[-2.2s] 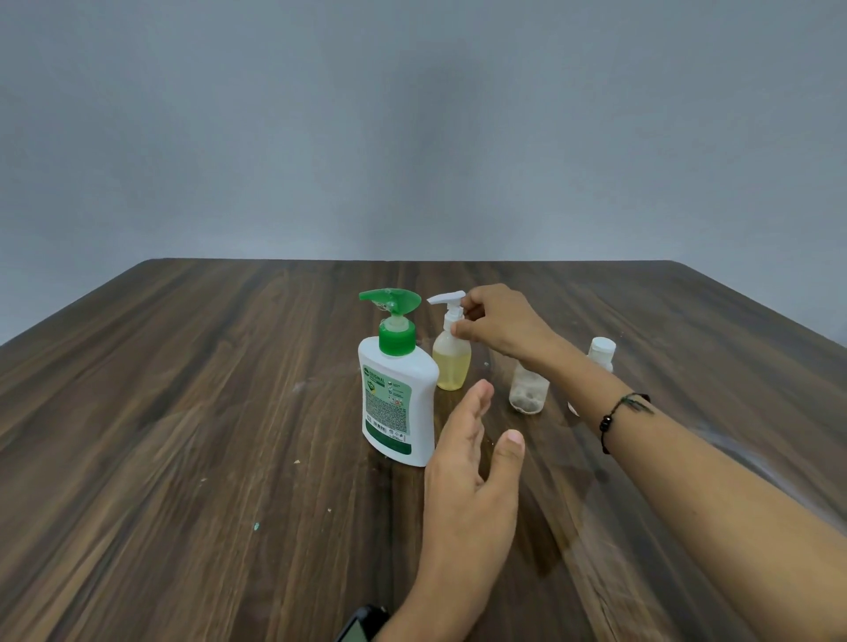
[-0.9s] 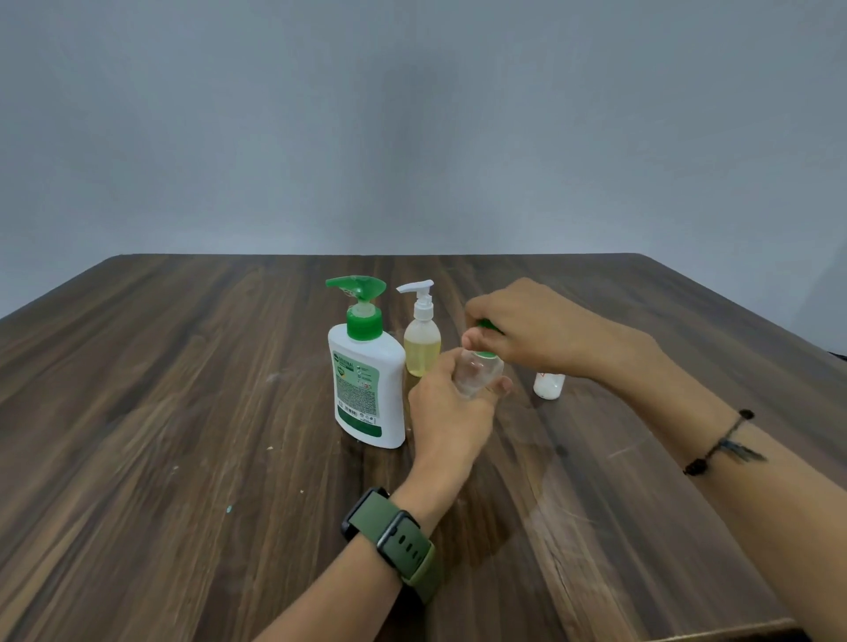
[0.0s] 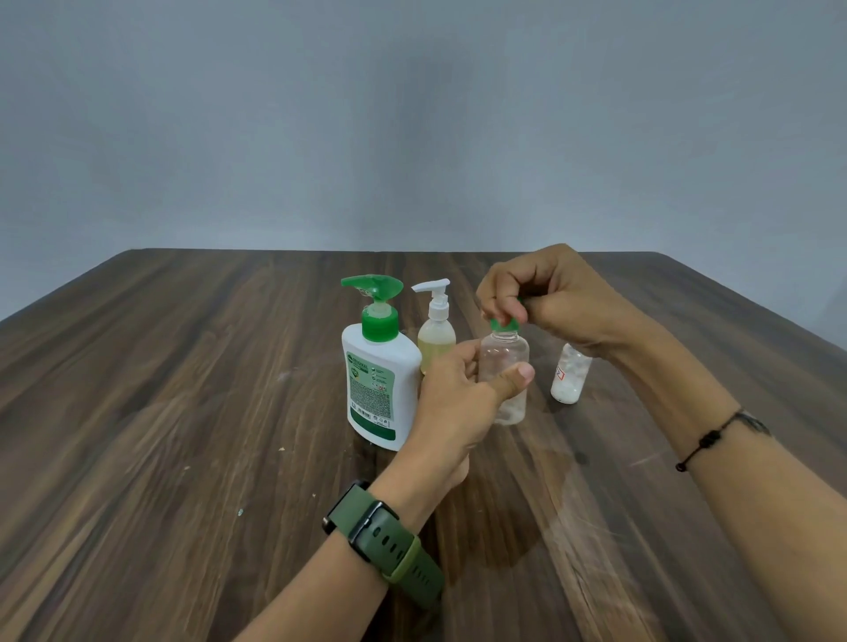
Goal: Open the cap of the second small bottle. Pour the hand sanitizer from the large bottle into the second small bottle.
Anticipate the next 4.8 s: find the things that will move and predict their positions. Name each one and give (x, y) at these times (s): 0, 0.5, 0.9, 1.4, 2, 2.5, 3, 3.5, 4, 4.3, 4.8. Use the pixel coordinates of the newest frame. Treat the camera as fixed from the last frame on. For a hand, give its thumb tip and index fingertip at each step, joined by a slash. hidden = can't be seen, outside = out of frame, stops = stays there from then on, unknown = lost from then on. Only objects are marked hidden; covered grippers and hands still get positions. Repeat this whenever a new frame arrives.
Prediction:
small clear plastic bottle: (504, 377) (461, 430) (291, 426) (259, 314) (266, 316) (260, 330) (250, 323) (243, 321) (240, 322) (235, 319) (231, 312)
green bottle cap: (504, 322) (493, 374) (487, 405) stops
left hand: (529, 370)/(519, 345) (493, 433)/(486, 388) (372, 409)/(363, 371) (340, 323)/(325, 291) (352, 338)/(339, 300) (352, 342)/(329, 293) (355, 340)/(334, 293) (350, 342)/(332, 294) (347, 350)/(330, 300) (347, 347)/(330, 298) (351, 341)/(315, 294)
right hand: (528, 326)/(521, 322) (484, 395)/(493, 401) (421, 258)/(406, 234) (377, 279)/(354, 270) (378, 300)/(360, 280) (388, 308)/(365, 283) (384, 304)/(370, 272) (387, 313)/(363, 283) (384, 315)/(364, 287) (380, 313)/(360, 287) (391, 305)/(367, 279)

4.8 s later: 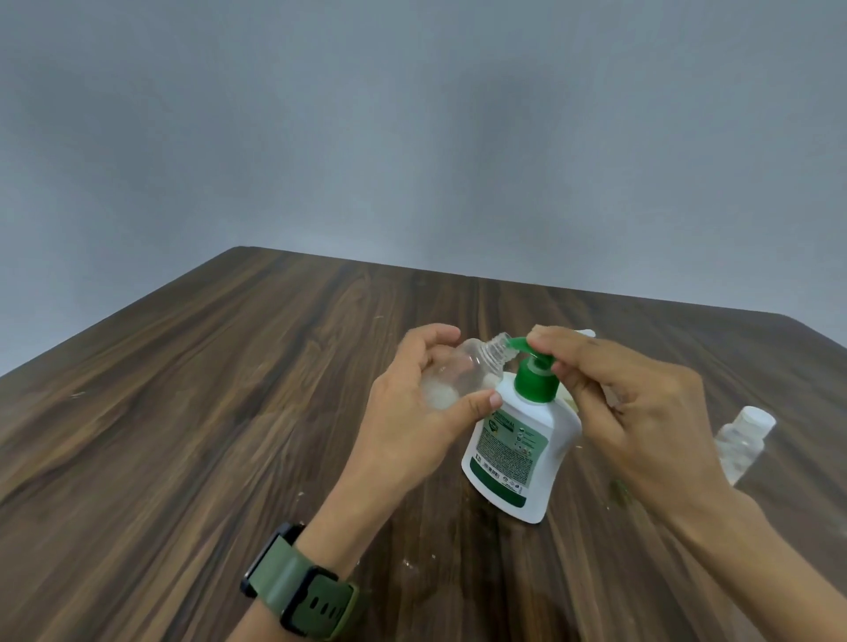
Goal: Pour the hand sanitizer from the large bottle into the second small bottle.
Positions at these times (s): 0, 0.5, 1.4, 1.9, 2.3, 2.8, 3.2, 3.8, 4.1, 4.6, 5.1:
left hand: (511, 396)/(471, 335) (506, 389)/(471, 339) (504, 395)/(474, 344) (506, 395)/(475, 344) (506, 398)/(478, 347) (509, 399)/(478, 348) (507, 404)/(478, 350) (512, 402)/(485, 351) stops

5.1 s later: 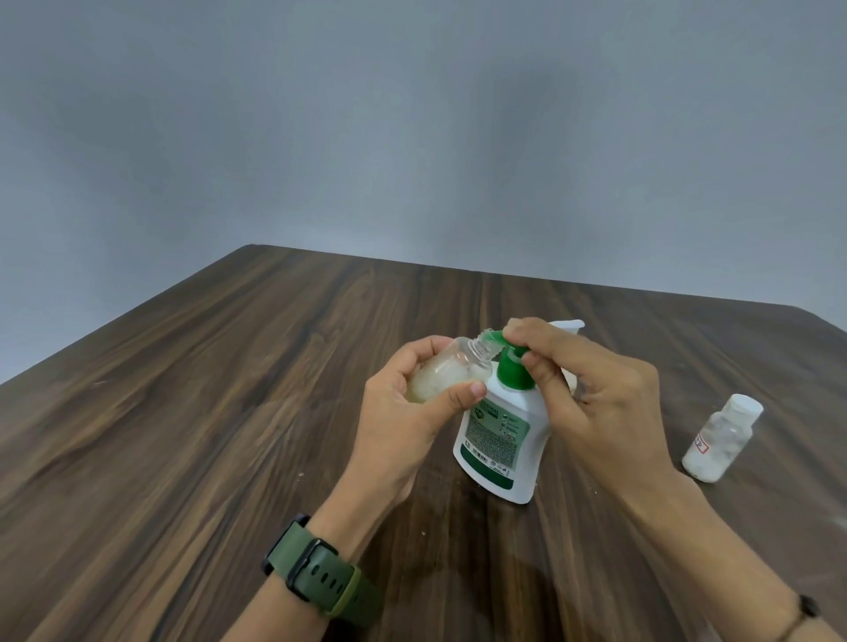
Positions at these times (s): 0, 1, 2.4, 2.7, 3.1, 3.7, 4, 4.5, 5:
small clear plastic bottle: (447, 372) (445, 370) (447, 375) (445, 375) (442, 380) (443, 380) (441, 380) (441, 382) (434, 386)
left hand: (488, 388)/(467, 343) (488, 388)/(463, 340) (486, 392)/(458, 345) (483, 397)/(460, 348) (478, 400)/(454, 352) (481, 401)/(455, 350) (480, 402)/(454, 352) stops
right hand: (527, 347)/(510, 325) (488, 320)/(502, 322) (491, 319)/(515, 341) (488, 323)/(517, 343) (485, 323)/(517, 345) (486, 320)/(513, 340) (484, 320)/(510, 345) (487, 324)/(512, 348) (476, 328)/(497, 347)

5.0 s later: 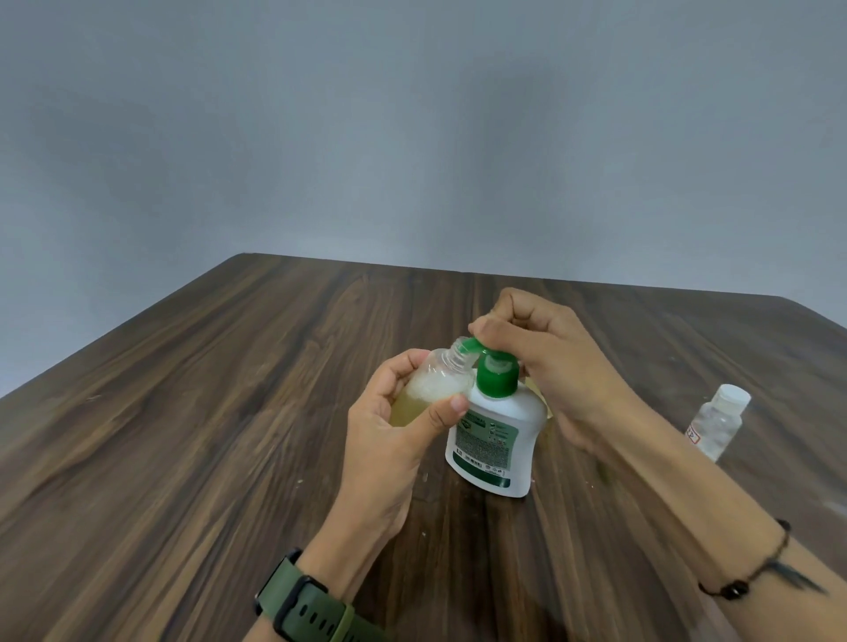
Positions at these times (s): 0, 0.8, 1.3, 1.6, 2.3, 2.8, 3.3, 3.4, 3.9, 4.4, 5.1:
right hand: (469, 329)/(491, 347) (481, 337)/(465, 355) (484, 335)/(461, 355) (482, 341)/(456, 357) (486, 327)/(454, 361) (490, 338)/(464, 367) (491, 333)/(458, 366) (504, 322)/(452, 357) (489, 339)/(464, 367) (497, 323)/(447, 357) (488, 336)/(444, 364)

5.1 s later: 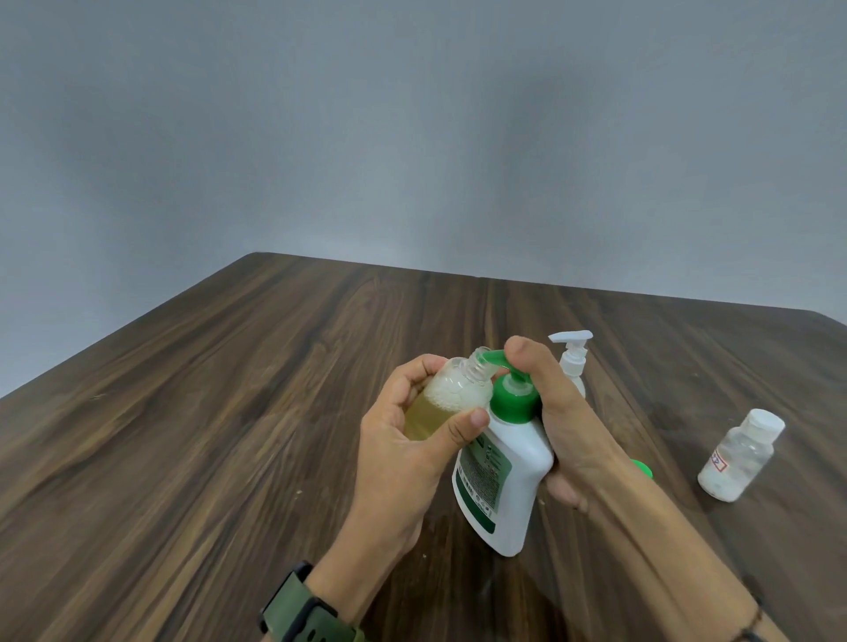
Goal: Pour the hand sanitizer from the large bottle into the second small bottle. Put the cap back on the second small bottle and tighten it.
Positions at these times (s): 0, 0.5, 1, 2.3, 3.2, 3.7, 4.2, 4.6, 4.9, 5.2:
small clear plastic bottle: (447, 398) (445, 402) (440, 406) (685, 554) (724, 544) (745, 558) (750, 555) (747, 539) (736, 532) (730, 525)
green bottle cap: (642, 470) (642, 470) hidden (788, 476) (806, 471) (831, 477) outside outside (825, 474) (804, 445)
left hand: (492, 417)/(460, 364) (493, 422)/(458, 366) (489, 424)/(451, 374) (788, 604)/(673, 472) (805, 570)/(722, 484) (789, 535)/(794, 521) (789, 517)/(808, 517) (788, 513)/(806, 507) (770, 505)/(787, 501) (756, 491)/(775, 489)
right hand: (498, 351)/(451, 378) (491, 357)/(462, 381) (540, 323)/(460, 361) (752, 456)/(708, 442) (765, 488)/(713, 459) (795, 506)/(737, 476) (796, 495)/(785, 492) outside/(750, 424) (777, 447)/(771, 443) (767, 455)/(703, 431)

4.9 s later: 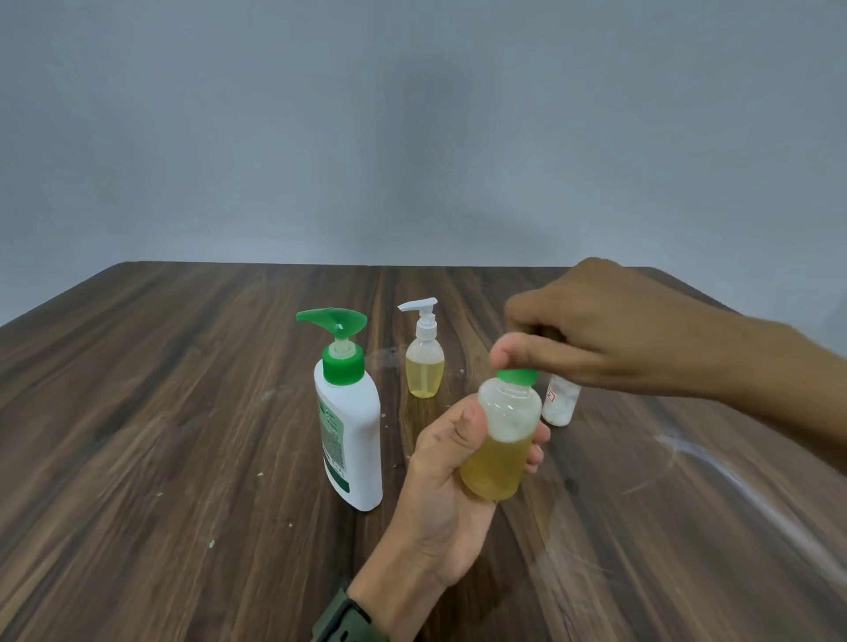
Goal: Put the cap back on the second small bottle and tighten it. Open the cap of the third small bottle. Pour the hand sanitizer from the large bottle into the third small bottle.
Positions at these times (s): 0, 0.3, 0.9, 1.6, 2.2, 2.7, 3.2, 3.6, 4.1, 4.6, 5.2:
small clear plastic bottle: (502, 437) (499, 433) (487, 430) (489, 429) (480, 376) (464, 374) (464, 374) (464, 374) (464, 374) (464, 374) hidden
green bottle cap: (517, 372) (517, 356) (503, 356) (499, 358) (483, 333) (470, 338) (470, 338) (470, 338) (470, 338) (470, 338) hidden
large white sanitizer bottle with green pump: (348, 426) (348, 426) (348, 426) (348, 426) (348, 426) (348, 426) (348, 426) (348, 426) (348, 426) (348, 426) (312, 432)
small clear bottle with red label: (561, 397) (561, 397) (561, 397) (561, 397) (561, 397) (561, 397) (523, 402) (484, 431) (354, 531) (276, 491) (296, 354)
white bottle cap: (574, 354) (574, 354) (574, 354) (574, 354) (574, 354) (574, 354) (531, 372) (484, 396) (457, 441) (435, 477) (402, 489)
left hand: (502, 407)/(540, 406) (496, 398)/(534, 399) (492, 405)/(526, 400) (490, 402)/(524, 398) (490, 403)/(454, 359) (501, 426)/(478, 369) (566, 414)/(535, 370) (516, 436)/(512, 414) (346, 581)/(377, 550) (307, 522)/(300, 498) (307, 359)/(310, 329)
right hand: (479, 357)/(523, 363) (507, 370)/(472, 362) (510, 368)/(466, 357) (477, 317)/(462, 335) (478, 335)/(474, 331) (498, 313)/(524, 294) (514, 373)/(540, 379) (458, 413)/(481, 406) (367, 455)/(421, 458) (444, 461)/(438, 478) (324, 334)/(301, 300)

